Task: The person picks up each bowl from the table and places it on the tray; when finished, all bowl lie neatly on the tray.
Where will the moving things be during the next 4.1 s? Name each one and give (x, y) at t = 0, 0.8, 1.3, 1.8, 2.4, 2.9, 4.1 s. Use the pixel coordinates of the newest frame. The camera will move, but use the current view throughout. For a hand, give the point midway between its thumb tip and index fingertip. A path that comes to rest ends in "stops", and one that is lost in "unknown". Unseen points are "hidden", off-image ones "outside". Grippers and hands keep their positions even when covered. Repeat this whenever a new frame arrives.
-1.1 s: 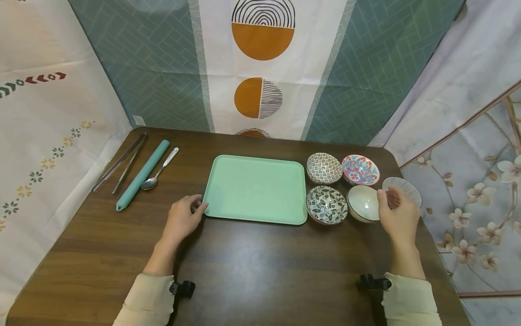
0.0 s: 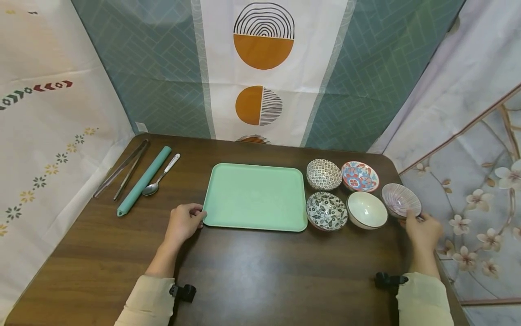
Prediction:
purple striped bowl: (401, 201) (395, 180) (330, 170) (281, 172) (244, 172) (227, 167) (227, 167)
right hand: (413, 212) (413, 189) (348, 172) (296, 172) (256, 171) (243, 170) (332, 179)

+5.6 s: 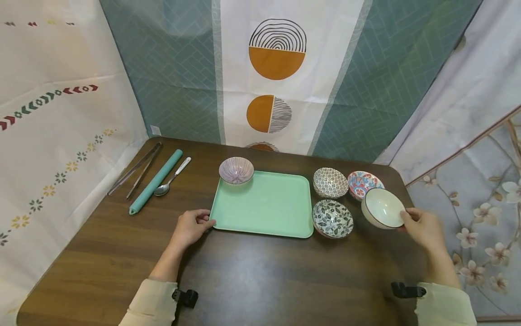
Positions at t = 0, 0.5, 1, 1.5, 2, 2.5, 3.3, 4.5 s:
white bowl with dark rim: (383, 208) (315, 195) (256, 199) (233, 202) (227, 203) stops
right hand: (399, 212) (329, 193) (269, 197) (246, 199) (248, 196) (297, 182) (360, 185) (381, 198)

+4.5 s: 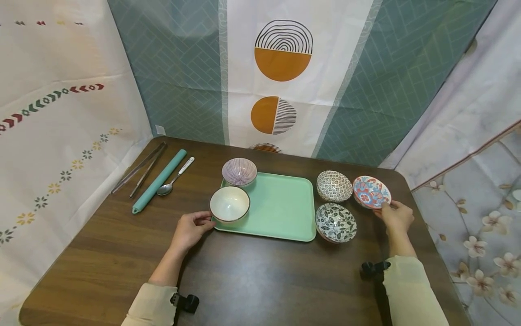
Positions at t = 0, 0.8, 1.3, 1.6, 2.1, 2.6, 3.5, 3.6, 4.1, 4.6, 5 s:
red and blue floral bowl: (372, 193) (349, 177) (302, 184) (278, 190) (269, 193) stops
lattice patterned bowl: (335, 187) (335, 187) (335, 187) (335, 187) (335, 187) (335, 187) (335, 187) (335, 186) (336, 186) (333, 173) (309, 177)
right hand: (386, 203) (365, 182) (317, 182) (292, 187) (282, 190) (299, 183) (352, 185) (350, 186) (351, 187) (346, 174) (322, 178)

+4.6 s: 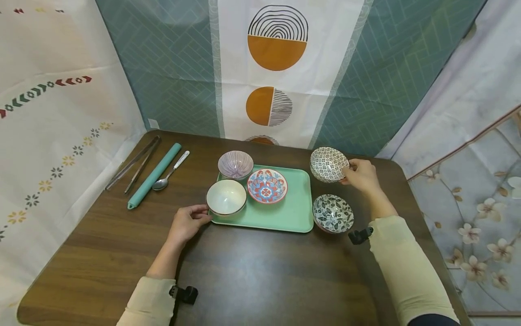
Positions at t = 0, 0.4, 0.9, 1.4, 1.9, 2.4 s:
lattice patterned bowl: (330, 165) (306, 170) (301, 172) stops
right hand: (343, 166) (319, 170) (313, 173) (329, 178) (338, 203) (343, 201)

